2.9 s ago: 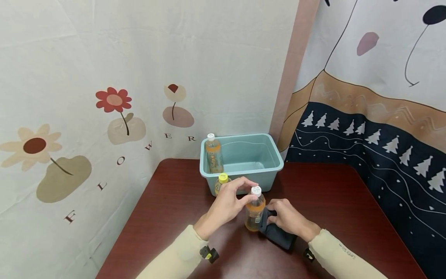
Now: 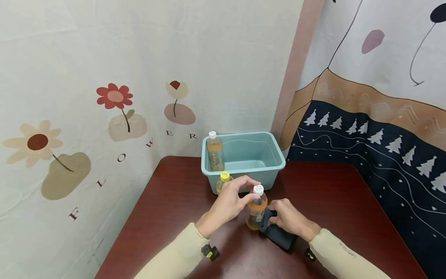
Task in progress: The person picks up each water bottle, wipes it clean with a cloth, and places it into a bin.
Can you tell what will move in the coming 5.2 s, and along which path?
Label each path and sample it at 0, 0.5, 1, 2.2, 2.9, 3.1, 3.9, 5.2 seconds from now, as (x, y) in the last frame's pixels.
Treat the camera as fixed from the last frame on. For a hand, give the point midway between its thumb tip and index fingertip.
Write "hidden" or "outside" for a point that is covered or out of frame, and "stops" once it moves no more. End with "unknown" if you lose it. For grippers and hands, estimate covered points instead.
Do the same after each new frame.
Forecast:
dark gray cloth: (278, 232) (279, 222) (278, 214) (286, 211) (286, 210) (281, 208) (274, 213) (273, 232)
right hand: (258, 219) (261, 207) (259, 197) (269, 195) (269, 194) (265, 193) (258, 199) (256, 219)

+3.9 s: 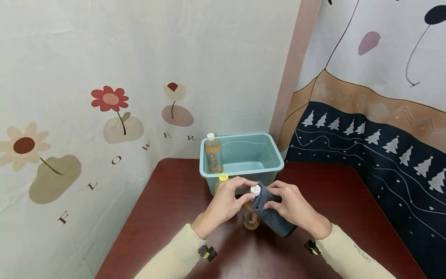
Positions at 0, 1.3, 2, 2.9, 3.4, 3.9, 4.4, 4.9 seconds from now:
dark gray cloth: (272, 215) (272, 234) (274, 219) (272, 213) (272, 220) (272, 231) (272, 235) (272, 230)
right hand: (257, 200) (255, 221) (257, 203) (254, 198) (256, 205) (254, 216) (254, 221) (255, 212)

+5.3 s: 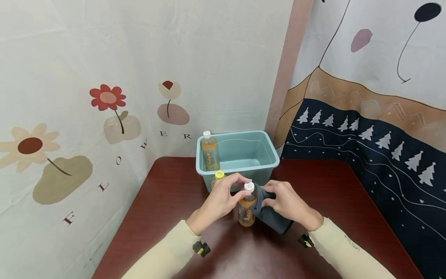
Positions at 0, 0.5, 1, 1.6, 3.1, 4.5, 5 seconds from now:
dark gray cloth: (271, 215) (268, 209) (267, 213) (268, 227) (266, 206) (273, 203) (264, 206)
right hand: (253, 198) (249, 194) (251, 198) (251, 212) (248, 191) (257, 189) (247, 192)

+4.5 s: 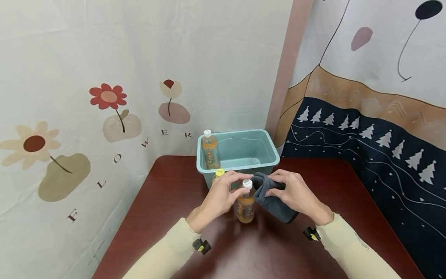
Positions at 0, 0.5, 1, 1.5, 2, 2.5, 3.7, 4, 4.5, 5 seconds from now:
dark gray cloth: (274, 202) (266, 205) (268, 213) (266, 225) (268, 223) (269, 208) (267, 209) (267, 217) (267, 226) (267, 225)
right hand: (258, 188) (248, 191) (251, 199) (250, 213) (250, 209) (251, 193) (251, 196) (251, 204) (250, 213) (248, 209)

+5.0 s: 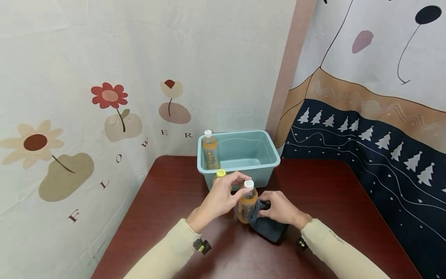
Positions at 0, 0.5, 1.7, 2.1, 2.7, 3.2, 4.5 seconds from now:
dark gray cloth: (268, 226) (263, 212) (263, 212) (264, 222) (265, 227) (267, 221) (267, 207)
right hand: (248, 209) (249, 197) (249, 201) (249, 209) (249, 214) (249, 206) (248, 191)

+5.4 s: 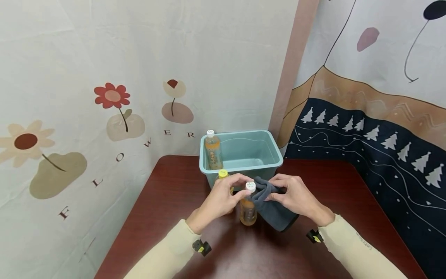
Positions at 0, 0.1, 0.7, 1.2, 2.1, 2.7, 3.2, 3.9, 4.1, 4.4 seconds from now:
white-capped bottle with orange label: (249, 205) (249, 205) (253, 189) (244, 155) (234, 139) (228, 152) stops
dark gray cloth: (275, 208) (277, 208) (286, 205) (292, 205) (289, 210) (290, 211) (290, 213) (289, 214) stops
left hand: (246, 188) (246, 188) (244, 171) (225, 130) (224, 119) (222, 136) (223, 132) (223, 165) (222, 174) (222, 178)
right hand: (258, 194) (259, 194) (273, 192) (279, 192) (275, 197) (276, 198) (276, 200) (275, 202) stops

